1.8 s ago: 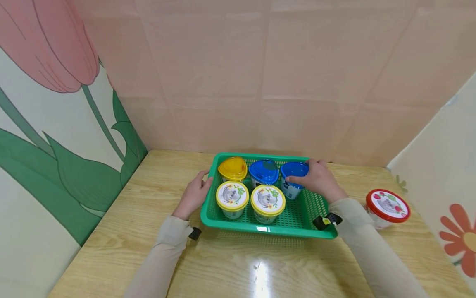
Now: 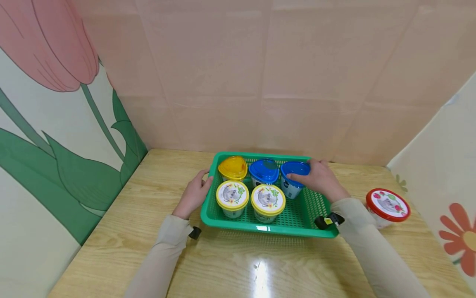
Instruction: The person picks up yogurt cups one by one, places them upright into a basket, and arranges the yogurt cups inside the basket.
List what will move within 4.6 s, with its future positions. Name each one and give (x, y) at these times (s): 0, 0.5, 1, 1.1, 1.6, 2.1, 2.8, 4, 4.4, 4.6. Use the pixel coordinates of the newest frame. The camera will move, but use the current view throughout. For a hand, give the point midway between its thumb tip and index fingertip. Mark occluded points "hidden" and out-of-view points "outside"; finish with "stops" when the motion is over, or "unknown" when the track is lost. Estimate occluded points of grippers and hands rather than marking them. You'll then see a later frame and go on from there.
right hand: (307, 168) (309, 167) (311, 165) (311, 165) (314, 165) (321, 167) (332, 169) (359, 182) (368, 184) (371, 185)

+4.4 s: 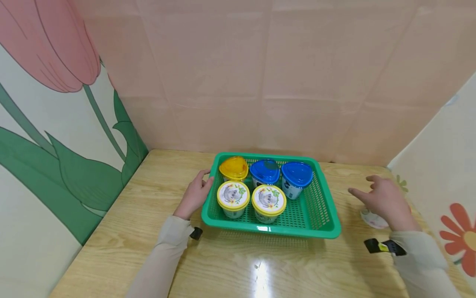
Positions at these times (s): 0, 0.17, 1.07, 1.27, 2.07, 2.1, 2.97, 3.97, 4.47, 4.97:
yogurt cup with red-rimmed lid: (381, 214) (381, 214) (381, 214) (381, 214) (383, 208) (383, 208) (382, 208) (378, 205) (375, 199) (373, 195)
right hand: (368, 185) (372, 186) (395, 197) (395, 199) (396, 204) (396, 204) (398, 206) (394, 202) (392, 200) (391, 196)

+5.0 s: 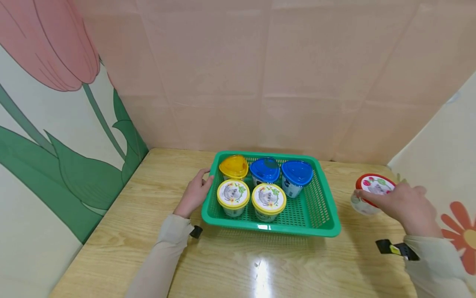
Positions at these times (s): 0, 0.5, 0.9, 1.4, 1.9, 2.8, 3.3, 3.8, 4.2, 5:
yogurt cup with red-rimmed lid: (373, 193) (371, 190) (367, 190) (365, 190) (362, 189) (359, 187) (354, 186) (345, 187) (339, 187) (329, 187)
right hand: (391, 195) (389, 194) (386, 193) (382, 193) (379, 191) (375, 186) (369, 185) (359, 187) (352, 187) (340, 187)

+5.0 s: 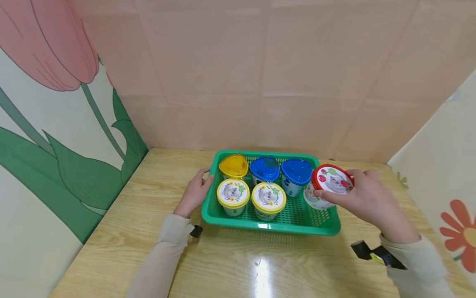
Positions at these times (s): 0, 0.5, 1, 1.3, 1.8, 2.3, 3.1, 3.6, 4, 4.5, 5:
yogurt cup with red-rimmed lid: (329, 185) (318, 190) (312, 193) (310, 194) (307, 197) (306, 201) (304, 203) (302, 202) (301, 203) (301, 202) hidden
right hand: (340, 186) (329, 189) (323, 192) (321, 192) (318, 197) (316, 202) (313, 205) stops

